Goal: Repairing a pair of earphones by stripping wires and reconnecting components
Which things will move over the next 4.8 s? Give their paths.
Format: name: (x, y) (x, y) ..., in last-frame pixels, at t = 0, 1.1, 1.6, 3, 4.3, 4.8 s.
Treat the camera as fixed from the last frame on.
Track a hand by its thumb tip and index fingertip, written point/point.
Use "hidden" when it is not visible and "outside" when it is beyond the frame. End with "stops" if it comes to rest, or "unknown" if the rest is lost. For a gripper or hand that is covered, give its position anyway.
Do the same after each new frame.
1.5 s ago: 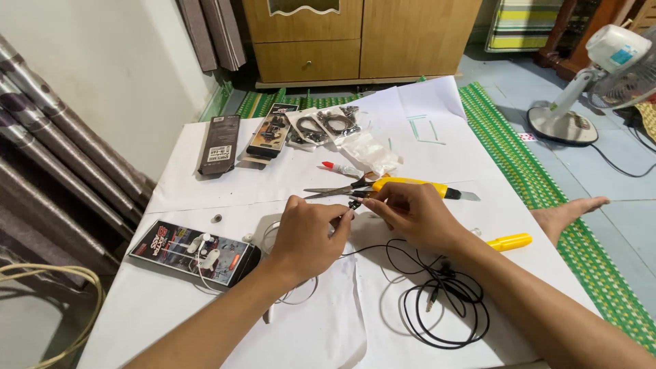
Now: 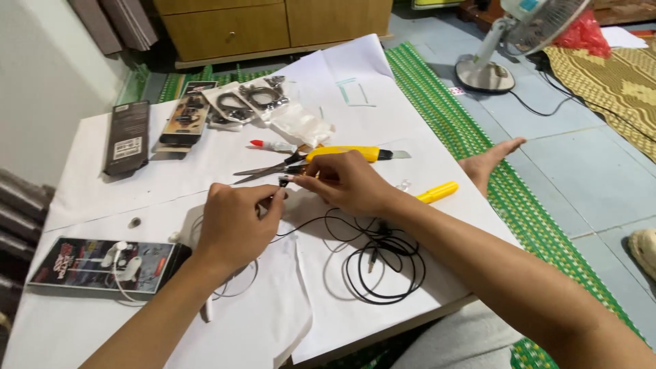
black wired earbud: (283, 182) (288, 181) (290, 174) (291, 181) (294, 179) (300, 184)
small pink-handled craft knife: (298, 178) (297, 175) (318, 172) (296, 175) (310, 155) (316, 173)
left hand: (281, 192)/(285, 199) (283, 191)/(289, 192) (284, 187)/(293, 191) (285, 191)/(293, 197) (287, 192)/(291, 185) (291, 198)/(298, 189)
right hand: (301, 181)/(308, 185) (305, 171)/(312, 195) (314, 154)/(315, 189) (303, 170)/(309, 176) (318, 146)/(325, 173) (307, 191)/(307, 184)

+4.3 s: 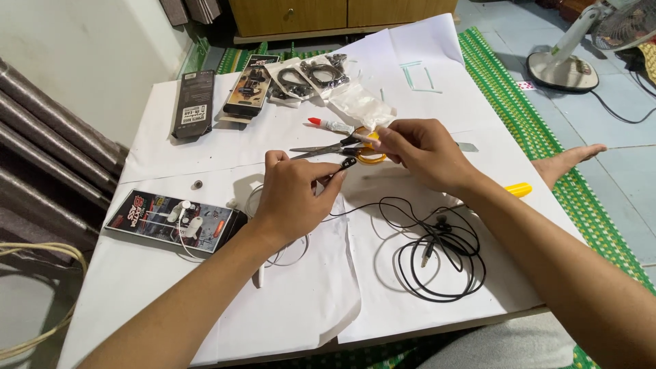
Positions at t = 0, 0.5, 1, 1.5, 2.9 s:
small pink-handled craft knife: (368, 139) (371, 158) (370, 157) (371, 156) (362, 161)
right hand: (377, 131)/(380, 159) (360, 176)/(360, 169) (358, 178)/(358, 164) (359, 181)/(360, 166) (367, 155)/(369, 183)

